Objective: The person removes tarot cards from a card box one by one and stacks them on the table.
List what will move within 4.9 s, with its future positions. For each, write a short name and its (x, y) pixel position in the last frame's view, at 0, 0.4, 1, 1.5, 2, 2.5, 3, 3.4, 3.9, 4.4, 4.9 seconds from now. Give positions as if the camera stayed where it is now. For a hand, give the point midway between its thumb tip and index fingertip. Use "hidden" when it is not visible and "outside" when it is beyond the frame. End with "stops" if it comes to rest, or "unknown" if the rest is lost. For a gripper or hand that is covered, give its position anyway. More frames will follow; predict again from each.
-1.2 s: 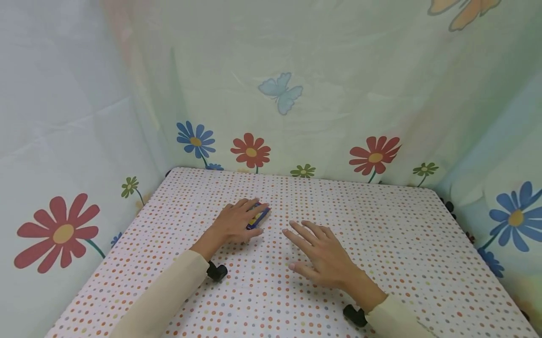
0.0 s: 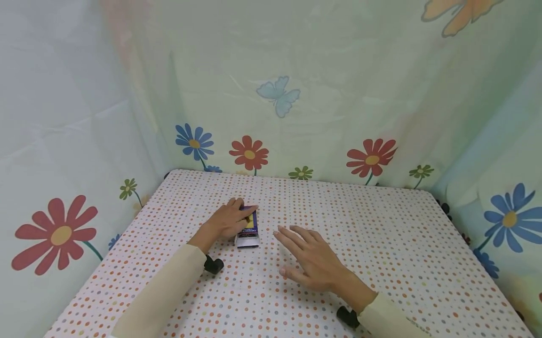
purple tarot card box: (248, 224) (251, 225) (254, 229) (254, 237) (253, 240) (260, 249) (261, 256) stops
left hand: (264, 212) (261, 218) (261, 226) (263, 236) (267, 244) (274, 252) (275, 260) stops

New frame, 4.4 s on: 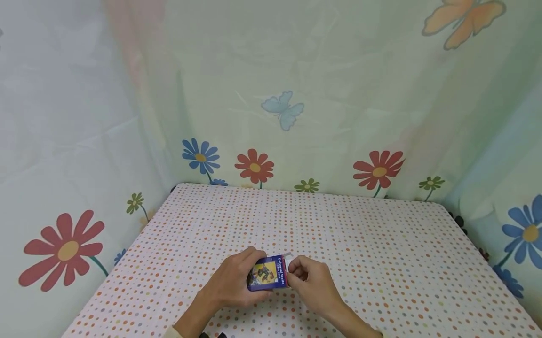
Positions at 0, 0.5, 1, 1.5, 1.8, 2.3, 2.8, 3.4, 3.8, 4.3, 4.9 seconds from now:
right hand: (300, 275) (298, 271) (298, 274) (303, 270) (305, 268) (309, 267) (312, 266) (318, 262) stops

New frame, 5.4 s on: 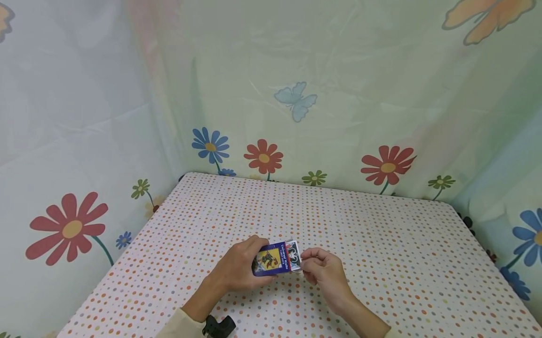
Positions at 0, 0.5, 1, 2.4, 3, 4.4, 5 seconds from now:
tarot card with red-robed figure: (293, 255) (293, 254) (295, 250) (307, 245) (307, 241) (308, 237) (310, 235)
right hand: (314, 261) (314, 258) (320, 252) (335, 236) (331, 228) (328, 223) (327, 221)

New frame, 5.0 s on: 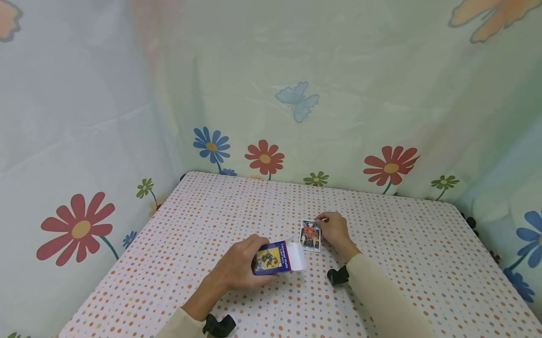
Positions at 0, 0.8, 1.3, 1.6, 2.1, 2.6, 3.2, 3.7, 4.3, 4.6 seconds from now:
right hand: (328, 220) (328, 218) (328, 217) (330, 217) (321, 224) (316, 231) (309, 246) (304, 258) (304, 266) (306, 268)

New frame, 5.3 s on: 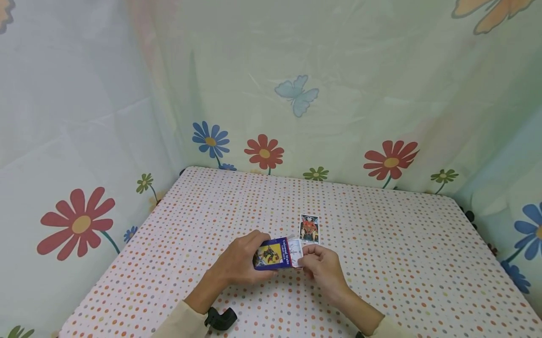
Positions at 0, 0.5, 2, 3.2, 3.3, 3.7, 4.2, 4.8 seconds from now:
white tarot card with red heart: (295, 251) (295, 249) (305, 241) (310, 235) (311, 234) (314, 232) (313, 228) (311, 229)
right hand: (311, 259) (315, 256) (333, 238) (333, 224) (334, 223) (336, 220) (334, 216) (332, 213)

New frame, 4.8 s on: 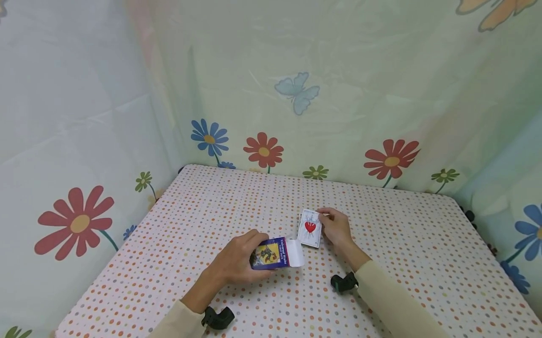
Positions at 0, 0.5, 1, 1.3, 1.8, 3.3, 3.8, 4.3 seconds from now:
right hand: (332, 213) (329, 211) (327, 214) (327, 213) (327, 213) (323, 221) (316, 232) (315, 242)

